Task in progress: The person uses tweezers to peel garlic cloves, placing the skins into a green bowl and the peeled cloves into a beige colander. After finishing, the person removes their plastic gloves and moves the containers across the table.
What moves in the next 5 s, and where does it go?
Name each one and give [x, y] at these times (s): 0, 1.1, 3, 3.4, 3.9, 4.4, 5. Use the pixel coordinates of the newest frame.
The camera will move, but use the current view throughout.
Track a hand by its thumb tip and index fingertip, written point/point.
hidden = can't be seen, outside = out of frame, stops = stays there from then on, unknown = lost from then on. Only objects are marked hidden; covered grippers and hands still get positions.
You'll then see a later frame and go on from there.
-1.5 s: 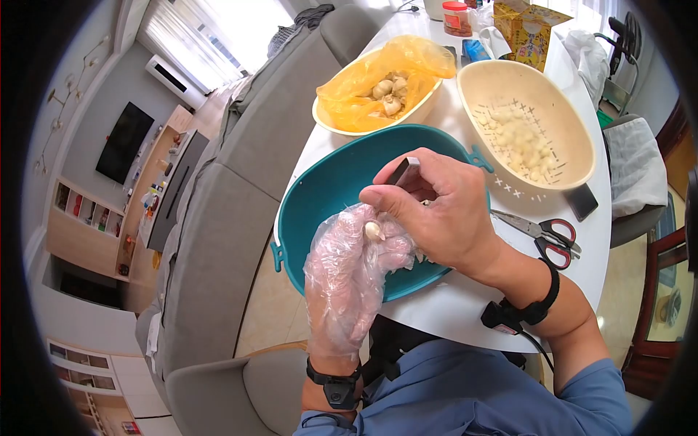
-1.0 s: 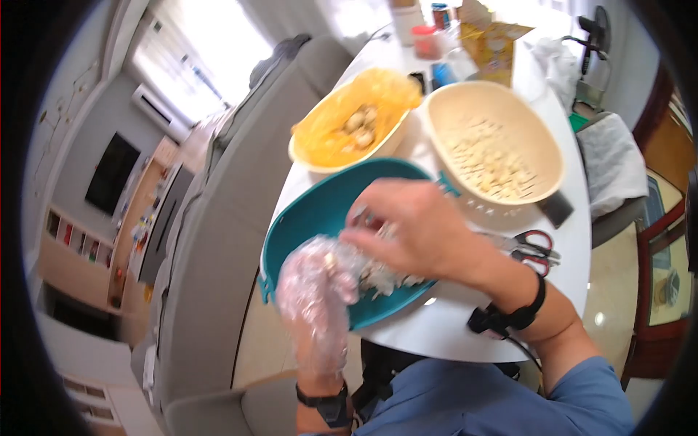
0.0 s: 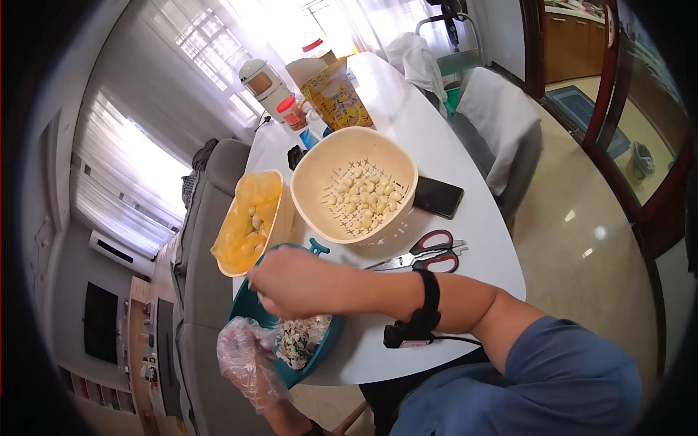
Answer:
metal tweezers: hidden [269, 274] hidden hidden hidden hidden [265, 253]
left hand: [242, 327]/[245, 326] [208, 352]/[222, 341] [247, 332]/[257, 327] [234, 352]/[245, 349] [259, 340]/[258, 333] [291, 338]/[290, 339] [276, 338]/[276, 337]
right hand: [266, 300]/[272, 290] [270, 292]/[281, 273] [304, 321]/[291, 308] [288, 311]/[286, 292] [232, 253]/[282, 254] [235, 229]/[278, 254] [247, 265]/[271, 266]

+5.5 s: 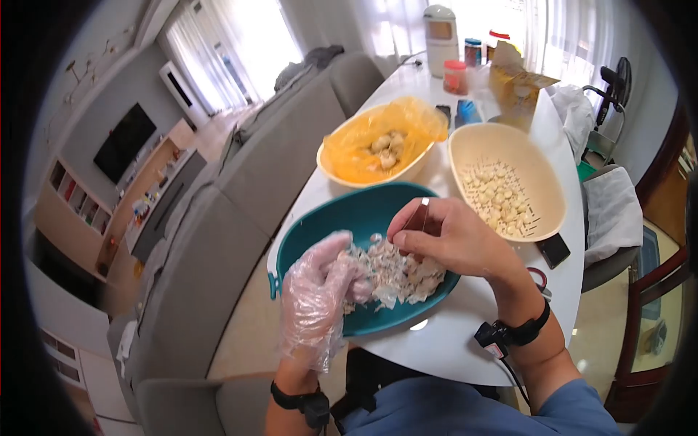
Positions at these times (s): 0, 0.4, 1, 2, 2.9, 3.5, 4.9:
metal tweezers: [420, 216] [408, 213] [391, 224] [381, 230] [378, 234] [376, 237] [385, 233]
small garlic clove: [344, 256] [345, 258] [352, 264] [366, 264] [367, 265] [367, 270] hidden
left hand: [349, 260]/[350, 246] [354, 260]/[353, 247] [355, 267]/[355, 256] [372, 274]/[382, 279] [374, 278]/[380, 288] [371, 282]/[378, 291] [378, 278]/[379, 296]
right hand: [400, 239]/[396, 234] [395, 226]/[391, 222] [377, 249]/[378, 238] [364, 254]/[369, 244] [368, 258]/[368, 247] [366, 262]/[367, 251] [374, 257]/[373, 251]

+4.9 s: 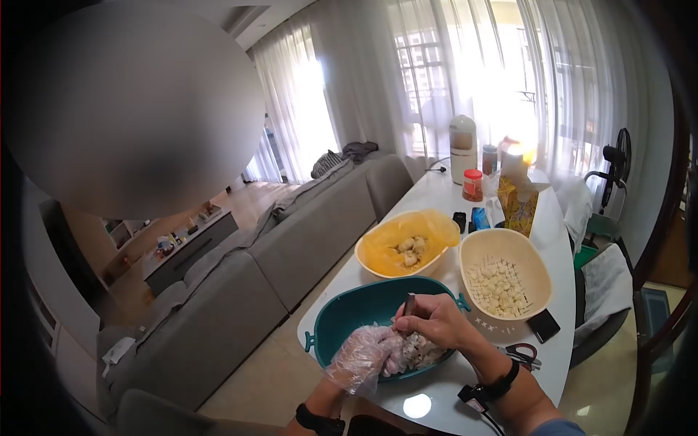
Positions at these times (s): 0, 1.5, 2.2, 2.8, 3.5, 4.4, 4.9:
left hand: [399, 340]/[398, 353] [391, 333]/[391, 323] [396, 339]/[389, 331] [388, 327]/[391, 321] [389, 335]/[391, 328] [392, 334]/[387, 323] [383, 336]/[383, 327]
right hand: [399, 323]/[397, 321] [400, 311]/[398, 312] [397, 311]/[398, 314] [408, 301]/[409, 304] [398, 309]/[397, 312] [395, 315]/[396, 314] [393, 318]/[393, 317]

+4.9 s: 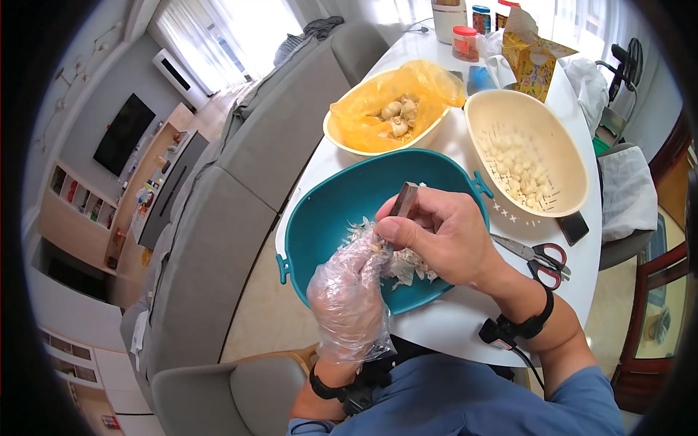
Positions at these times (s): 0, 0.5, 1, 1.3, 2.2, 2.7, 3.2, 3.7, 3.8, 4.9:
left hand: [375, 251]/[372, 235] [374, 252]/[376, 235] [374, 242]/[372, 227] [374, 244]/[375, 230] [381, 248]/[378, 231] [394, 252]/[387, 231] [385, 256]/[384, 234] [379, 240]/[384, 233] [375, 237]/[382, 230] [375, 254]/[372, 241]
right hand: [384, 228]/[384, 223] [384, 223]/[384, 221] [385, 215]/[383, 216] [384, 216]/[383, 214] [387, 213]/[386, 215] [385, 222]/[392, 220] [381, 233]/[391, 228] [386, 221]/[392, 217] [389, 213]/[392, 212] [380, 227]/[381, 220]

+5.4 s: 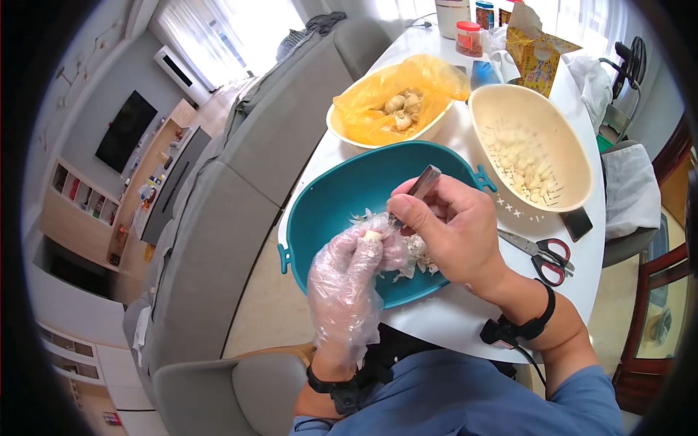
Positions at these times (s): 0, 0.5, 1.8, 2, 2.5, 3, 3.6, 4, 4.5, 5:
metal tweezers: [416, 193] [414, 190] [406, 199] [406, 199] [406, 202] [403, 204] [396, 234] [406, 200] [419, 202] [413, 211]
small garlic clove: [372, 235] [357, 236] [373, 237] [374, 237] [379, 242] [382, 244] [376, 242] [372, 241] [375, 230] [402, 223]
left hand: [375, 238]/[385, 226] [350, 238]/[368, 223] [374, 242]/[375, 227] [374, 243]/[373, 227] [381, 247]/[381, 239] [384, 244]/[385, 239] [378, 244]/[375, 240] [373, 244]/[375, 235] [376, 231]/[381, 222] [388, 227]/[398, 219]
right hand: [396, 202]/[397, 200] [396, 203]/[400, 198] [387, 214]/[387, 209] [387, 213]/[387, 209] [390, 214]/[392, 214] [389, 204]/[389, 219] [378, 243]/[390, 236] [397, 219]/[407, 213] [414, 218]/[418, 206] [413, 226]/[420, 214]

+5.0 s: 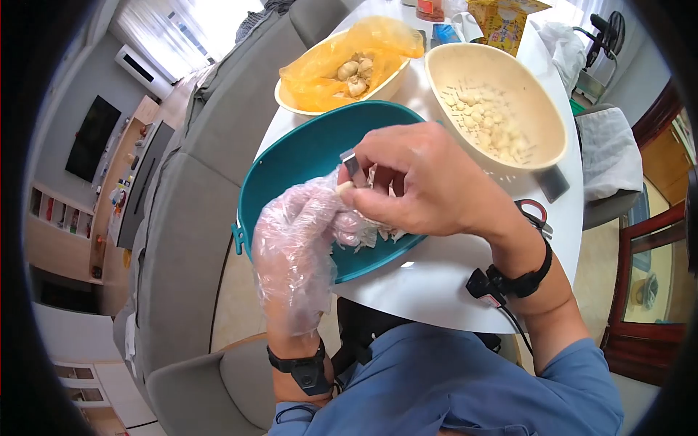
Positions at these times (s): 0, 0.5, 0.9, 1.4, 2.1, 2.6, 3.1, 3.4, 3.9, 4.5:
metal tweezers: [356, 172] [497, 93] [391, 168] hidden hidden hidden hidden hidden hidden hidden
left hand: [329, 192]/[342, 184] [222, 201]/[248, 190] [193, 218]/[250, 182] [165, 233]/[213, 159] [156, 253]/[181, 258] [228, 350]/[251, 350] [257, 342]/[272, 344] [299, 324]/[311, 326] [306, 334]/[315, 333] [298, 321]/[307, 321]
right hand: [356, 189]/[365, 175] [496, 101]/[507, 105] [395, 178]/[400, 158] [299, 319]/[267, 273] [320, 397]/[299, 391] [326, 294]/[284, 297] [499, 300]/[498, 295] [502, 301]/[504, 296] [498, 314]/[503, 307] [500, 314]/[506, 307]

